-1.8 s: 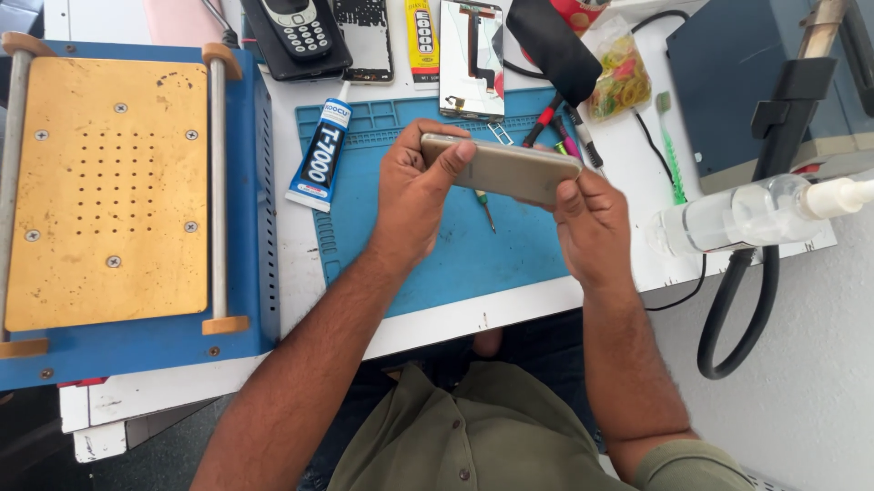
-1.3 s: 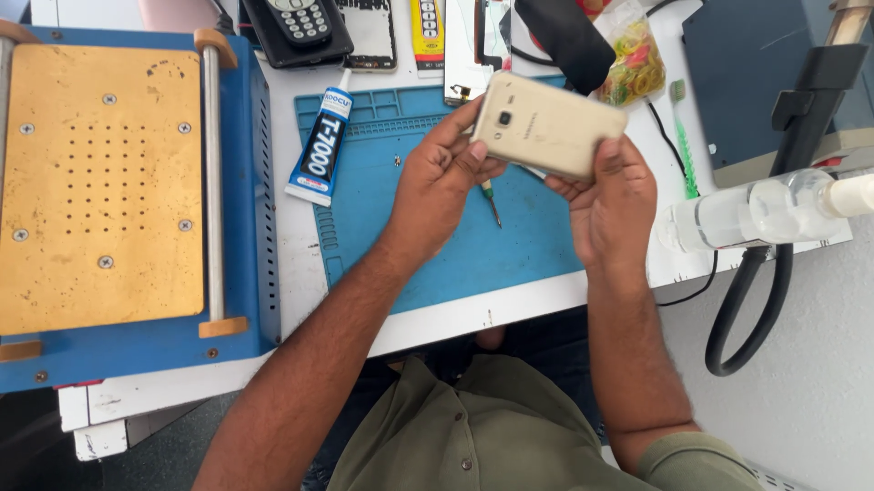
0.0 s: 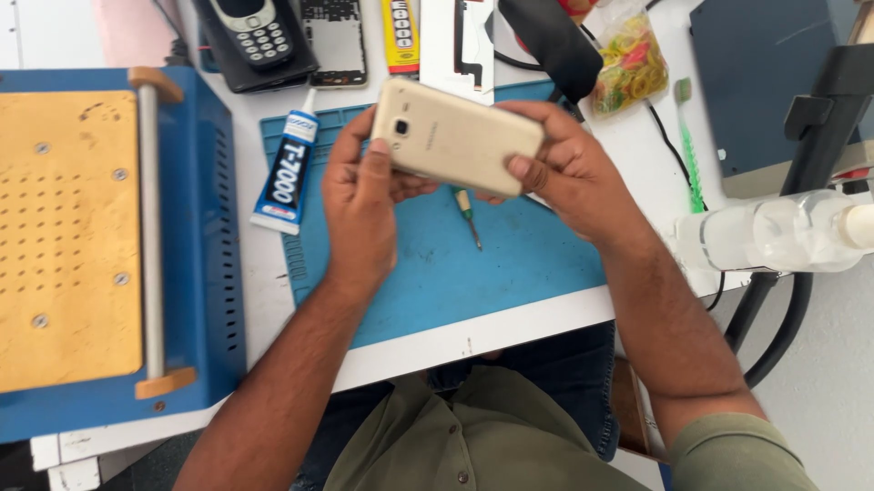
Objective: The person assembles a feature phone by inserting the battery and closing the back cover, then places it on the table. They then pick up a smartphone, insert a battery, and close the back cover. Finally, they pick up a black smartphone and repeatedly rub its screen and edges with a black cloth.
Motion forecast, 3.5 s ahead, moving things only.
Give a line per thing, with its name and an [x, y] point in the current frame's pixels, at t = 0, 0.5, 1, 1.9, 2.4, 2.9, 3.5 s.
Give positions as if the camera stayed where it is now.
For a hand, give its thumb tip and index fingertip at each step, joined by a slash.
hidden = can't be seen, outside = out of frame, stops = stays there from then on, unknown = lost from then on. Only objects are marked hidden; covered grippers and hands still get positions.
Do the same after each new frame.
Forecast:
gold Samsung phone body: [457, 138] [445, 166] [457, 186] [452, 162] [503, 108] [388, 34] [334, 25]
left hand: [378, 140]/[392, 109] [359, 141]/[384, 140] [394, 141]/[421, 150] [445, 188]/[420, 124] [466, 171]/[439, 119] [509, 228]/[527, 203] [516, 235]/[534, 217]
right hand: [513, 161]/[495, 114] [517, 167]/[488, 146] [502, 167]/[482, 164] [510, 155]/[475, 136] [521, 137]/[524, 92] [407, 64]/[403, 2] [430, 37]/[427, 3]

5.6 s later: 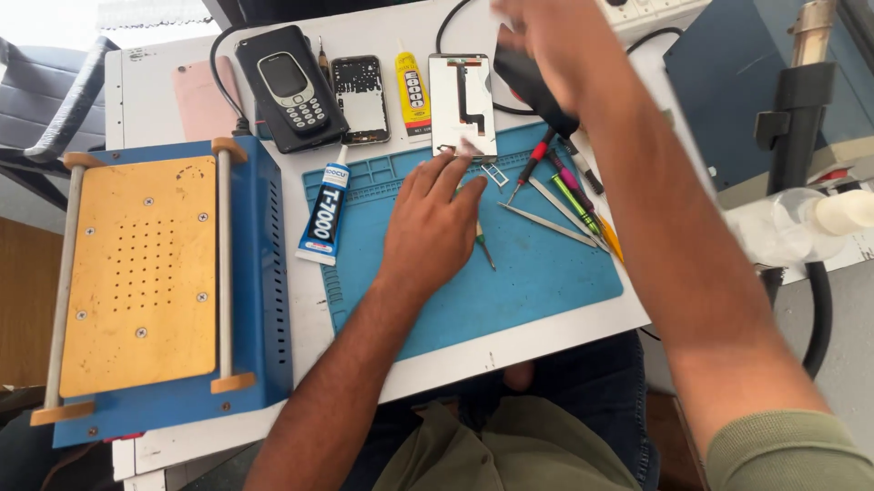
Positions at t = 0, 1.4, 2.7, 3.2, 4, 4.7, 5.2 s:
green-handled screwdriver: [481, 237] [511, 228] [506, 241] [507, 232] [514, 235] [539, 197] [531, 203]
left hand: [470, 204]/[478, 180] [473, 206]/[479, 199] [475, 223]/[489, 216] [480, 214]/[484, 205] [488, 221]/[493, 206] [485, 207]/[489, 177] [489, 205]/[491, 185]

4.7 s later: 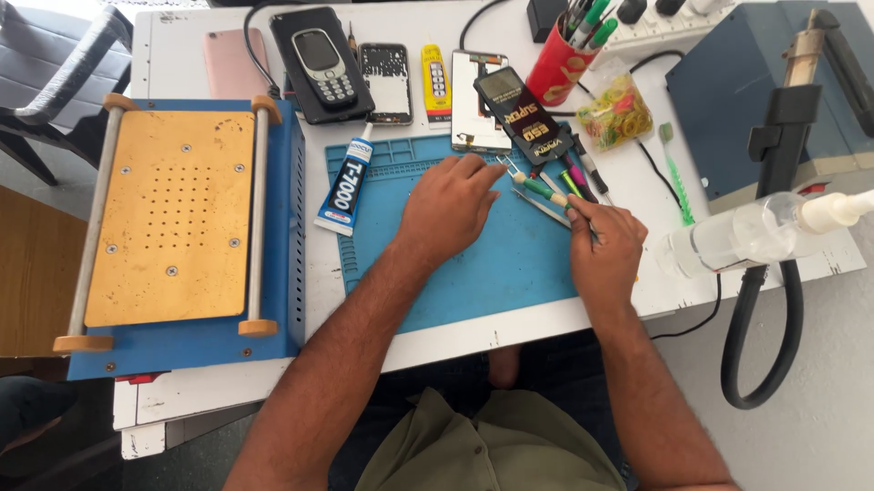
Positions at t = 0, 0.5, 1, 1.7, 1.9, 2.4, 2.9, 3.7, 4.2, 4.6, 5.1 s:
black smartphone: hidden hidden hidden [704, 57] [704, 57] [704, 57] [642, 191] [523, 272] [488, 190] [480, 164] [507, 157]
left hand: [496, 198]/[503, 170] [500, 196]/[503, 177] [504, 202]/[507, 186] [500, 211]/[502, 200] [501, 209]/[504, 197] [495, 193]/[495, 186] [506, 192]/[506, 185] [490, 150]/[496, 137] [443, 135]/[467, 142] [411, 131]/[440, 129] [408, 127]/[436, 113]
right hand: [568, 212]/[568, 201] [606, 149]/[606, 125] [641, 95]/[638, 81] [514, 243]/[508, 219] [511, 260]/[506, 240] [514, 255]/[508, 242] [607, 142]/[664, 110] [571, 209]/[539, 168] [500, 159]/[483, 165] [504, 173]/[483, 170] [485, 202]/[466, 197]

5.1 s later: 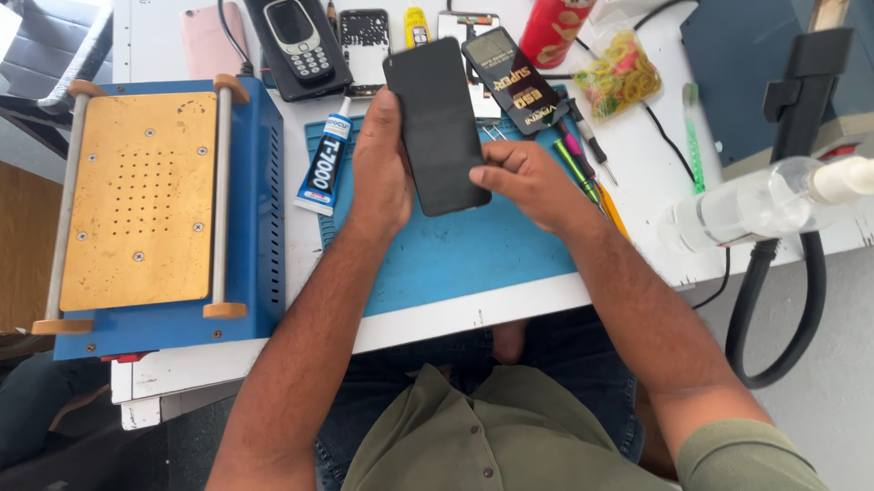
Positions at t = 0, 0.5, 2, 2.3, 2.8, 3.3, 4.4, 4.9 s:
black smartphone: [437, 127] [432, 140] [412, 163] [391, 151] [390, 143] [384, 134] [405, 146] [416, 144]
black screen protector sheet: [513, 80] [513, 80] [579, 80] [473, 91] [422, 121] [414, 196] [429, 140] [483, 122]
left hand: [386, 98]/[419, 82] [355, 104]/[438, 97] [362, 106]/[433, 119] [370, 105]/[369, 91] [371, 113]/[321, 85] [362, 106]/[312, 80] [393, 124]/[345, 83] [395, 136]/[367, 77]
right hand: [472, 176]/[454, 171] [481, 148]/[463, 162] [512, 129]/[507, 107] [484, 165]/[482, 153] [468, 177]/[474, 165] [450, 191]/[453, 182] [454, 187]/[465, 185] [459, 192]/[464, 185]

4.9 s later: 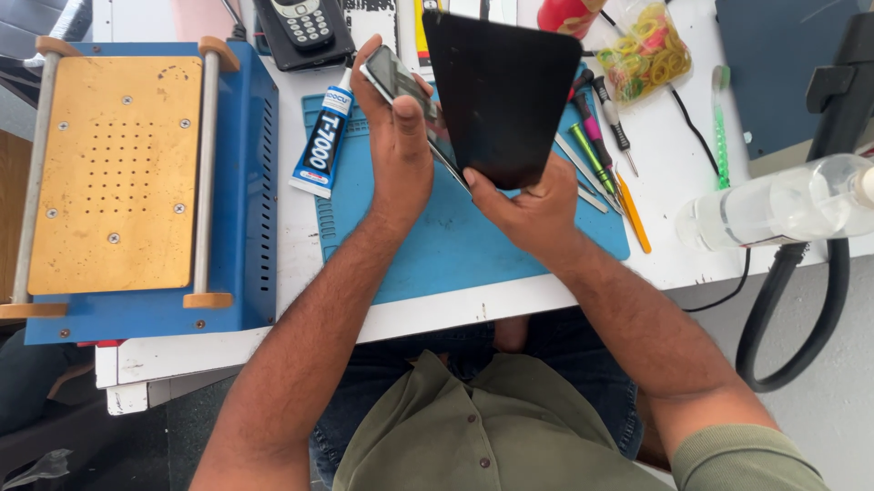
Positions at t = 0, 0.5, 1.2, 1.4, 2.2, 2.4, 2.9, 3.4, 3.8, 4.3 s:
black smartphone: [425, 120] [405, 113] [439, 133] [421, 124] [428, 104] [423, 127] [416, 123] [410, 121] [411, 120] [406, 113]
black screen protector sheet: [500, 98] [472, 129] [533, 82] [533, 70] [491, 73] [469, 89] [480, 108] [473, 94] [484, 92] [474, 95]
left hand: [402, 112]/[372, 44] [377, 98]/[340, 45] [421, 94]/[387, 45] [370, 79]/[398, 53] [399, 70]/[385, 40] [400, 80]/[416, 48] [388, 80]/[402, 35] [378, 88]/[367, 30] [377, 85]/[356, 30] [372, 81]/[336, 29]
right hand: [469, 175]/[475, 168] [472, 180]/[476, 172] [478, 160]/[480, 148] [498, 141]/[487, 137] [469, 172]/[471, 164] [461, 192]/[461, 178] [462, 194]/[466, 189] [460, 192]/[465, 192] [465, 186]/[468, 189] [465, 185]/[473, 188]

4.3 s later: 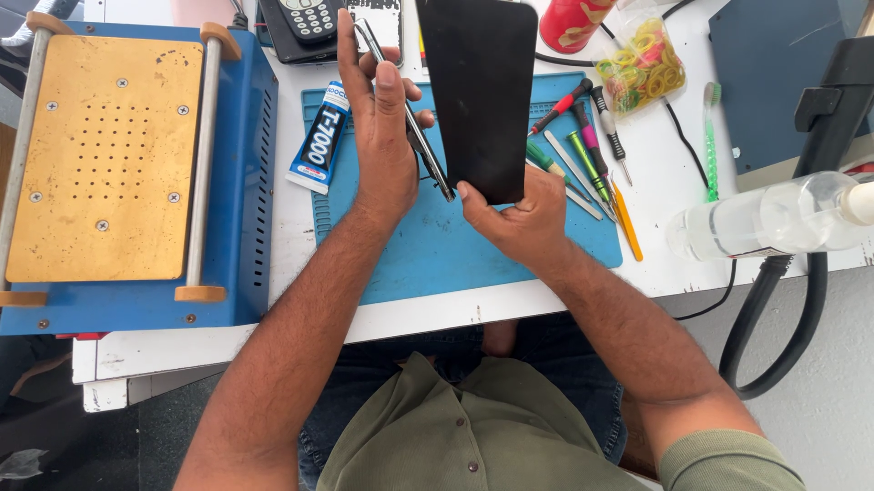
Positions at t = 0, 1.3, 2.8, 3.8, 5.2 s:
black smartphone: [408, 112] [409, 114] [406, 125] [390, 112] [466, 123]
black screen protector sheet: [478, 98] [462, 123] [483, 125] [473, 123] [624, 79]
left hand: [377, 78]/[342, 24] [398, 82]/[339, 36] [374, 76]/[364, 30] [356, 85]/[319, 37] [504, 163]/[453, 44]
right hand: [465, 187]/[472, 190] [456, 176]/[462, 177] [453, 183]/[453, 173] [458, 184]/[460, 179] [527, 143]/[513, 127]

